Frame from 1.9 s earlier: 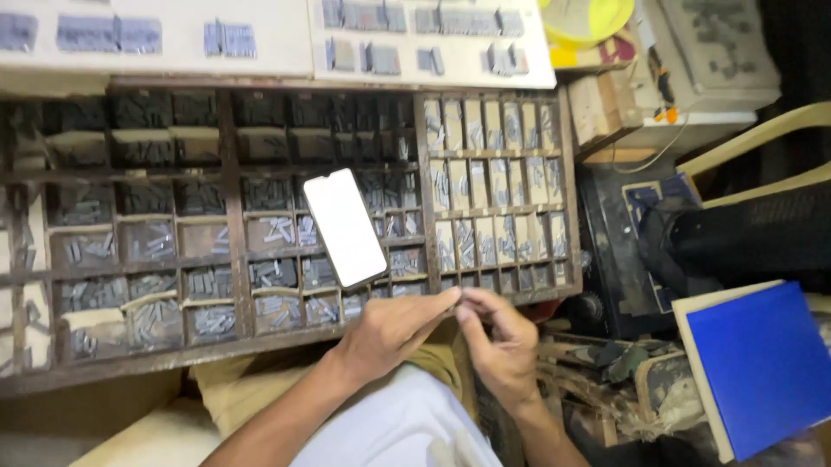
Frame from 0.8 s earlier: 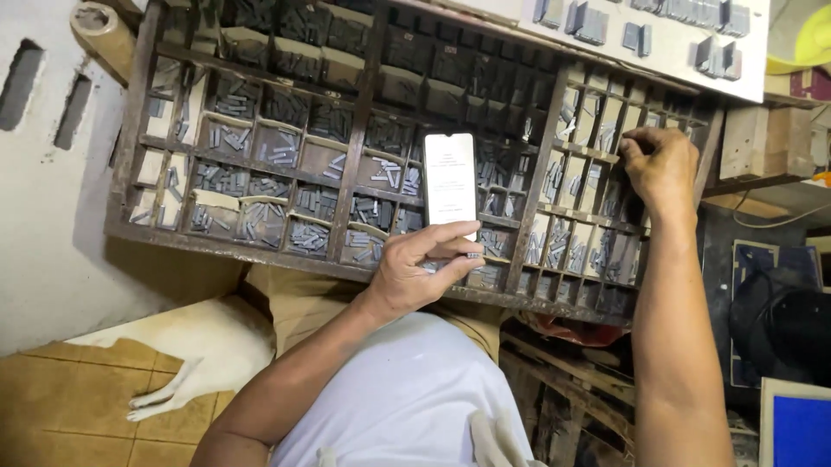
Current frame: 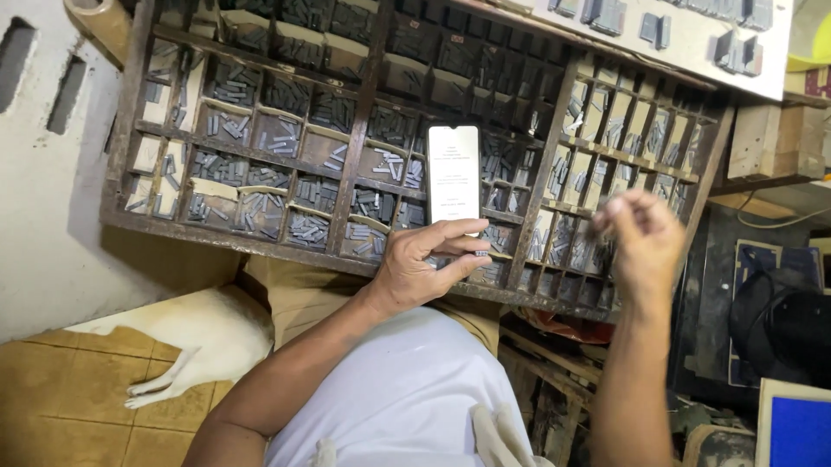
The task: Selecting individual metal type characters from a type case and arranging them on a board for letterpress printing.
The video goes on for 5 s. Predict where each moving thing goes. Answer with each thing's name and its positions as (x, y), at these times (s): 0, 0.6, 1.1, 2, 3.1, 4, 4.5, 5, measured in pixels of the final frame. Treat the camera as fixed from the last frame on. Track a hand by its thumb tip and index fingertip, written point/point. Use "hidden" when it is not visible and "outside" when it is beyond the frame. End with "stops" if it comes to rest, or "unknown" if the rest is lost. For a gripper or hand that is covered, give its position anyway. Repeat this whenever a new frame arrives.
row of metal type: (470, 254) (475, 259) (467, 273) hidden hidden (453, 263) (456, 261) (483, 264)
metal type piece: (600, 221) (544, 265) (543, 275) hidden hidden hidden hidden hidden
metal type piece: hidden hidden hidden hidden hidden hidden (597, 204) (535, 262)
left hand: (486, 262)/(486, 222) (488, 264)/(495, 241) (498, 268)/(514, 260) (454, 274)/(482, 269) (455, 262)/(463, 243) (460, 273)/(443, 185) (462, 271)/(471, 229) (506, 264)/(523, 254)
right hand: (612, 200)/(611, 198) (552, 273)/(557, 258) (553, 281)/(554, 271) (635, 212)/(631, 249) (661, 131)/(659, 126) (672, 132)/(667, 135) (610, 189)/(607, 196) (549, 264)/(545, 254)

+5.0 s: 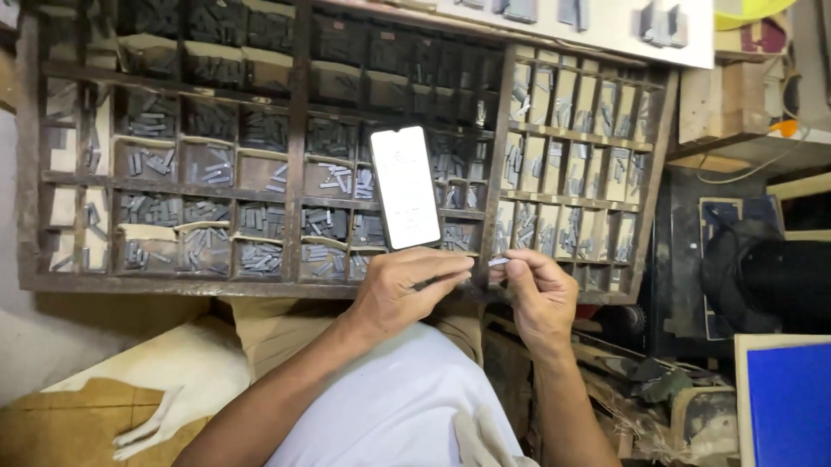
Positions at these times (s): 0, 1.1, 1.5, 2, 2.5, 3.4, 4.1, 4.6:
row of metal type: (439, 279) hidden hidden hidden (458, 267) (411, 283) (446, 266) (453, 273)
metal type piece: hidden hidden hidden (519, 229) (495, 254) hidden hidden hidden
metal type piece: hidden hidden hidden hidden hidden hidden (525, 234) (503, 265)
left hand: (463, 275)/(478, 264) (439, 275)/(457, 270) (446, 266)/(459, 262) (474, 254)/(493, 242) (486, 260)/(499, 237) (441, 279)/(449, 262) (458, 265)/(464, 231) (460, 270)/(477, 248)
right hand: (512, 263)/(507, 252) (531, 178)/(531, 161) (533, 178)/(530, 161) (531, 226)/(535, 210) (504, 254)/(503, 245) (630, 131)/(633, 110) (528, 229)/(536, 218) (507, 268)/(515, 253)

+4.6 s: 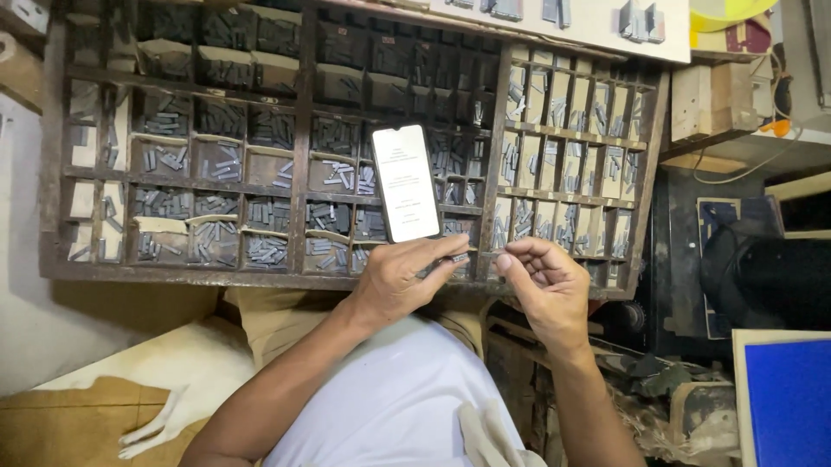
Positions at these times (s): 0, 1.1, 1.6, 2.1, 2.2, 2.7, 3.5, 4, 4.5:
row of metal type: (449, 261) (395, 271) (386, 267) (408, 257) (410, 257) (413, 260) (419, 266) (421, 264) (452, 277)
metal type piece: hidden hidden hidden hidden (482, 109) (498, 209) (500, 264) (502, 273) (492, 276)
left hand: (457, 258)/(472, 235) (421, 264)/(431, 253) (418, 255)/(418, 243) (417, 256)/(416, 225) (418, 257)/(417, 224) (423, 260)/(421, 229) (428, 269)/(429, 238) (431, 268)/(431, 239) (457, 277)/(467, 251)
right hand: (503, 258)/(510, 244) (520, 135)/(511, 138) (493, 131)/(501, 111) (490, 122)/(487, 116) (490, 112)/(484, 110) (494, 205)/(500, 195) (511, 262)/(512, 257) (514, 275)/(512, 266) (504, 275)/(502, 274)

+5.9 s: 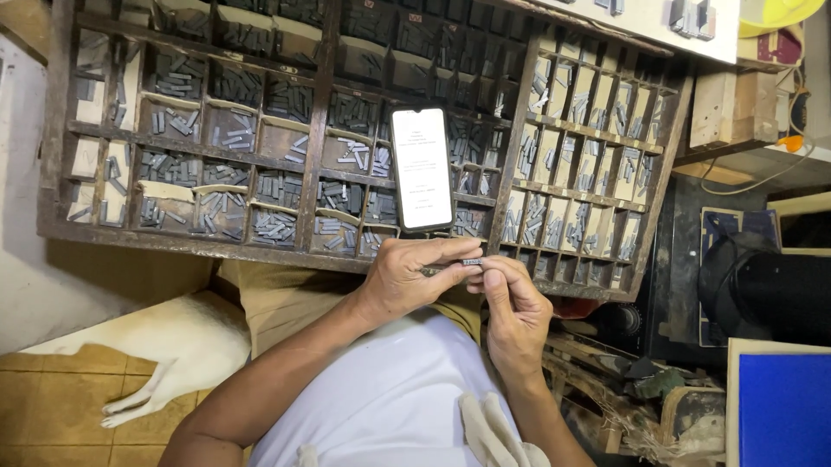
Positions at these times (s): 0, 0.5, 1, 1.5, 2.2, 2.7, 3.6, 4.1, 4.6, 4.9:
row of metal type: (467, 262) (468, 265) (475, 269) hidden hidden hidden hidden hidden (311, 194) (310, 187)
left hand: (469, 264)/(479, 238) (471, 266)/(481, 240) (471, 268)/(487, 247) (466, 245)/(492, 221) (350, 209)/(376, 199) (316, 190)/(311, 179) (316, 190)/(312, 177) (321, 198)/(321, 187) (325, 200)/(305, 174) (328, 197)/(305, 169)
right hand: (491, 271)/(481, 262) (493, 272)/(483, 262) (483, 271)/(486, 259) (476, 244)/(474, 235) (486, 214)/(486, 201) (693, 3)/outside outside outside outside outside

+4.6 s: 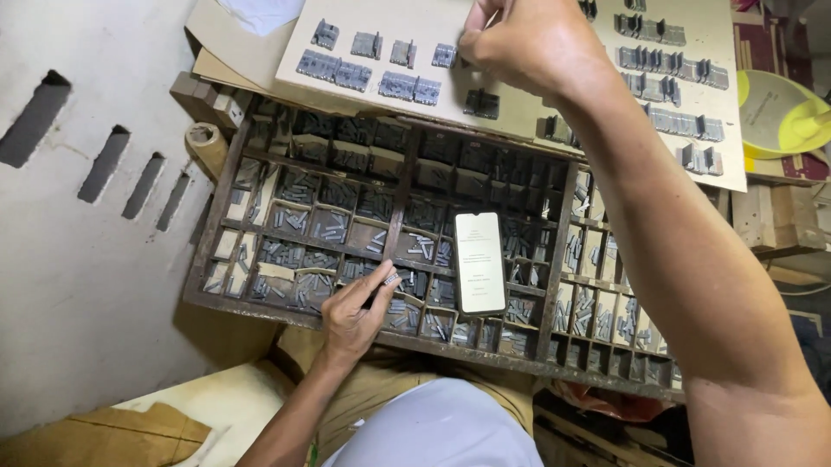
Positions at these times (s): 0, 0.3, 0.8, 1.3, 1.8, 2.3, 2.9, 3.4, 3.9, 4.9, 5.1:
row of metal type: (388, 279) (389, 274) (429, 142) (456, 104) (479, 71) (498, 44) hidden hidden hidden (497, 44) (498, 44)
left hand: (398, 285)/(387, 263) (401, 283)/(388, 260) (421, 130)/(417, 93) (481, 17)/outside (478, 2)/outside (416, 45)/(436, 37) (414, 51)/(430, 50) (412, 55)/(429, 48) (409, 60)/(429, 43) (400, 66)/(418, 57) (402, 65)/(420, 53)
right hand: (466, 48)/(462, 49) (463, 38)/(456, 45) (474, 20)/(472, 34) (483, 27)/(485, 24) (510, 31)/(518, 28) (499, 60)/(507, 56) (465, 61)/(458, 40) (478, 65)/(474, 34) (471, 50)/(463, 47) (497, 19)/(487, 25) (507, 49)/(512, 46)

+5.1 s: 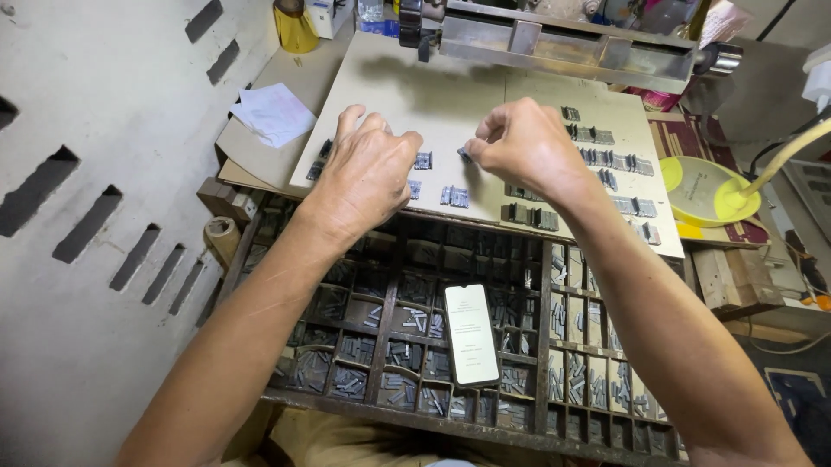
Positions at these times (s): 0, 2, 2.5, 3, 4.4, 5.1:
left hand: (389, 170)/(403, 161) (395, 178)/(392, 175) (281, 280)/(304, 249) (350, 380)/(359, 372) (447, 396)/(437, 411) (380, 375)/(382, 370)

